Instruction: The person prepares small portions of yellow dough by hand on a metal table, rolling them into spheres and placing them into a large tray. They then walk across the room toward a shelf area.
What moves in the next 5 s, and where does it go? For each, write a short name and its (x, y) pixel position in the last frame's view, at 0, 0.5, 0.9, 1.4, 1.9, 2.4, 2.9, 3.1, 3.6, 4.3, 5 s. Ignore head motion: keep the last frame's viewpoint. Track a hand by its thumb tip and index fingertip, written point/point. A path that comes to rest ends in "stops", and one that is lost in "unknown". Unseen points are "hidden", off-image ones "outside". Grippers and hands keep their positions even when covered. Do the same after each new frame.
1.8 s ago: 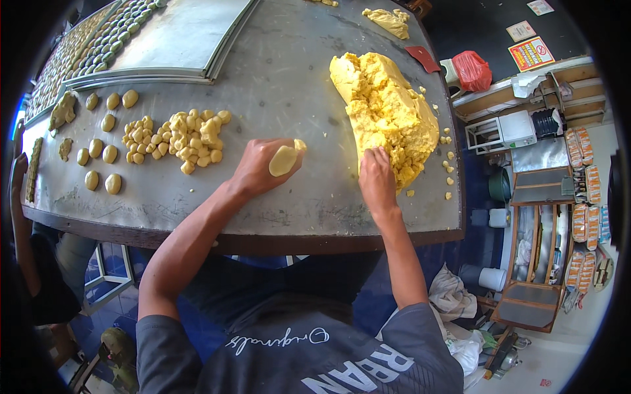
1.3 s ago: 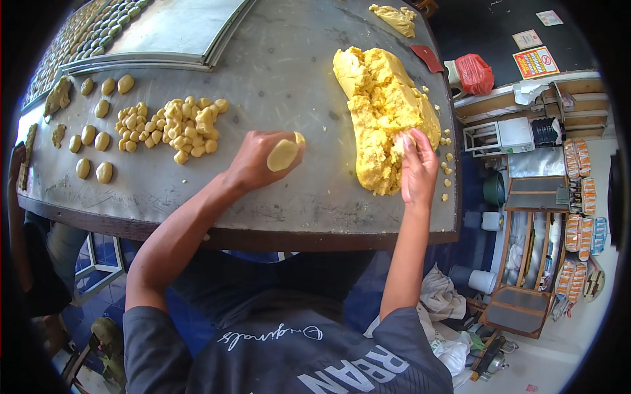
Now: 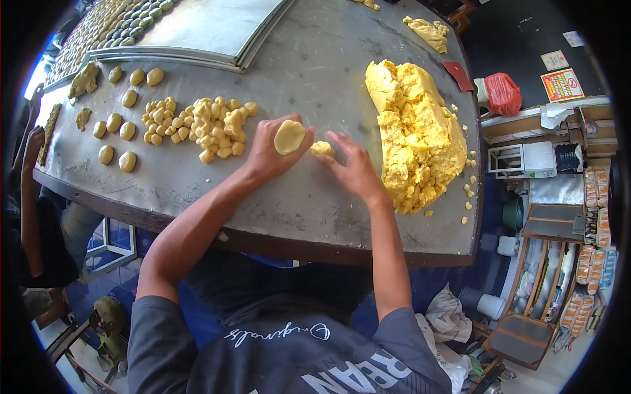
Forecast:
pale dough wrapper: (289, 137) (292, 141) (294, 140) (293, 140) (294, 140) (297, 143) (299, 143) (299, 142) (299, 147) (295, 141) (287, 140)
small yellow dough lump: (321, 150) (320, 149) (327, 147) (323, 147) (326, 151) (324, 154) (327, 153) (328, 154) (330, 155) (328, 152) (332, 130)
left hand: (312, 131)/(295, 137) (314, 135)/(299, 140) (317, 137)/(302, 140) (316, 134)/(299, 141) (316, 134)/(299, 142) (319, 141)/(306, 143) (320, 140)/(302, 145) (321, 140)/(304, 144) (320, 143)/(302, 148) (314, 137)/(298, 143) (312, 137)/(296, 143)
right hand: (320, 152)/(328, 133) (327, 156)/(330, 157) (335, 148)/(330, 146) (333, 147)/(328, 144) (338, 151)/(331, 148) (333, 162)/(332, 152) (343, 159)/(347, 163) (349, 158)/(354, 162) (397, 172)/(415, 155) (323, 160)/(334, 137) (347, 121)/(336, 123)

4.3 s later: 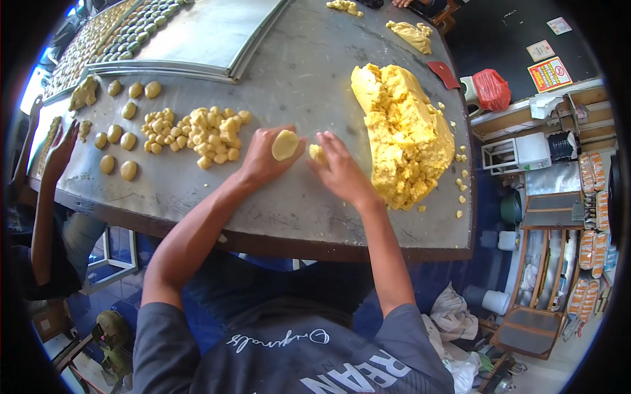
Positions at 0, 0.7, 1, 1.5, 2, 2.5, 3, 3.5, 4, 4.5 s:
pale dough wrapper: (285, 145) (277, 144) (279, 147) (280, 146) (300, 142) (295, 149) stops
small yellow dough lump: (317, 154) (320, 133) (316, 139) (324, 139) (342, 137) (333, 127) (329, 126) (301, 143) stops
left hand: (302, 140)/(287, 146) (300, 140)/(286, 147) (302, 142)/(287, 149) (306, 141)/(289, 148) (320, 141)/(306, 144) (321, 150)/(303, 155) (321, 156)/(307, 152) (314, 157)/(306, 151) (314, 152)/(311, 146) (310, 152)/(310, 147)
right hand: (313, 161)/(322, 140) (333, 123)/(324, 126) (333, 128)/(318, 132) (341, 126)/(326, 127) (355, 128)/(344, 127) (347, 119)/(335, 117) (338, 124)/(333, 116) (297, 149)/(305, 134) (294, 151)/(295, 141) (300, 144)/(300, 129)

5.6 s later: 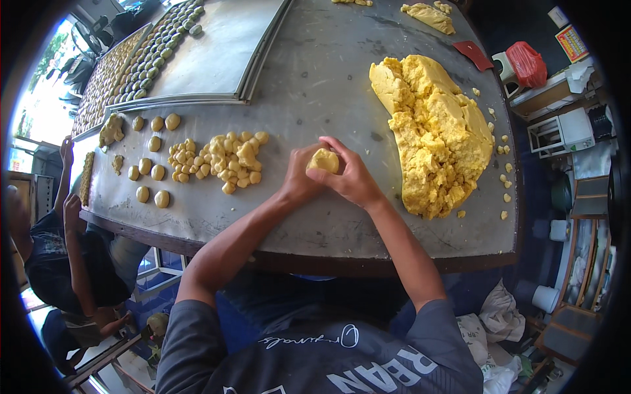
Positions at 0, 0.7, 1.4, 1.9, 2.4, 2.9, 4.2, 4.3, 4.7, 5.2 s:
right hand: (312, 170)/(318, 141) (337, 145)/(322, 136) (316, 160)/(313, 149) (324, 153)/(312, 146) (327, 159)/(315, 141) (321, 163)/(315, 146) (327, 150)/(314, 145) (336, 143)/(317, 142) (331, 146)/(312, 144) (316, 158)/(311, 148)

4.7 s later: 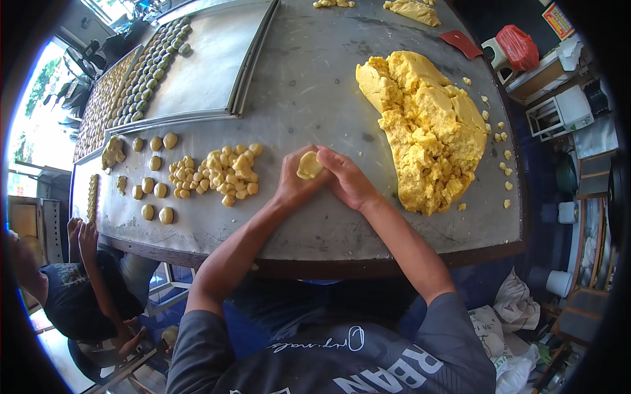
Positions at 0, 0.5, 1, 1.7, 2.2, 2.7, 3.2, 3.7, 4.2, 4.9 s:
pale dough wrapper: (310, 165) (309, 167) (309, 168) (313, 174) (318, 181) (319, 174) (320, 174) (320, 174) (318, 171) (316, 170)
left hand: (330, 167)/(322, 164) (329, 168)/(321, 166) (330, 170)/(322, 166) (333, 176)/(323, 172) (337, 182)/(333, 171) (335, 180)/(330, 171) stops
right hand: (323, 151)/(306, 151) (310, 164)/(304, 154) (313, 168)/(306, 153) (315, 171)/(305, 159) (316, 169)/(308, 153) (313, 177)/(316, 144) (313, 174)/(313, 150) (315, 171)/(313, 152) (320, 186)/(313, 147) (318, 181)/(314, 146)

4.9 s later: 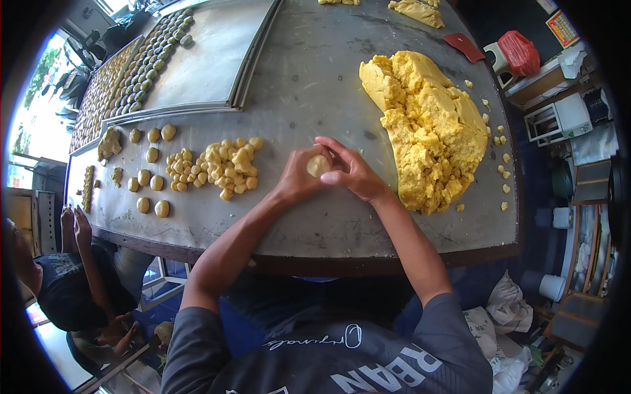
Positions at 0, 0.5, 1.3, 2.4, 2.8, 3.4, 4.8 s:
left hand: (333, 175)/(327, 167) (334, 174)/(327, 167) (334, 173)/(326, 165) (335, 173)/(326, 167) (333, 175)/(330, 165) (333, 172)/(329, 164) (336, 161)/(317, 112)
right hand: (319, 177)/(315, 142) (318, 173)/(314, 145) (317, 164)/(313, 145) (310, 169)/(313, 144) (313, 164)/(312, 146) (313, 164)/(313, 145) (367, 123)/(349, 123)

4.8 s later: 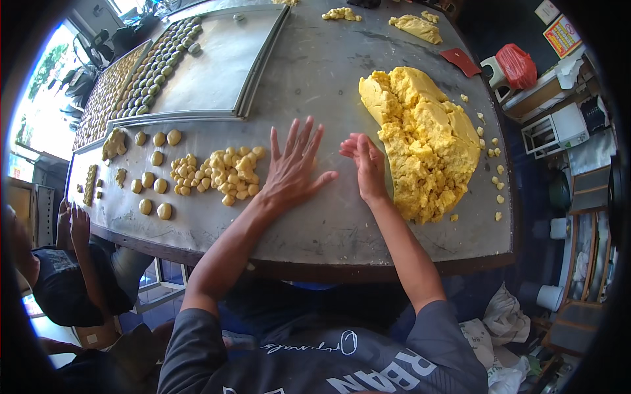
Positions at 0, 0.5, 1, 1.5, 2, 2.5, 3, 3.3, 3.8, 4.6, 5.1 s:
pale dough wrapper: hidden (311, 164) (309, 164) (308, 164) (305, 164) (322, 198) (363, 240) (387, 259) (377, 259) (351, 265) (348, 270)
left hand: (335, 172)/(318, 125) (330, 168)/(317, 124) (333, 174)/(324, 128) (322, 168)/(323, 134) (312, 169)/(314, 151) (329, 200)/(325, 182) (369, 263)/(376, 216) (394, 284)/(404, 234) (384, 280)/(387, 240) (365, 287)/(364, 268) (358, 290)/(356, 278)
right hand: (365, 136)/(347, 136) (356, 139)/(344, 140) (355, 140)/(345, 141) (353, 141)/(344, 141) (346, 144)/(339, 141) (318, 217)/(329, 176) (348, 246)/(372, 214) (370, 259)/(391, 238) (360, 259)/(377, 239) (341, 270)/(348, 245) (336, 275)/(339, 252)

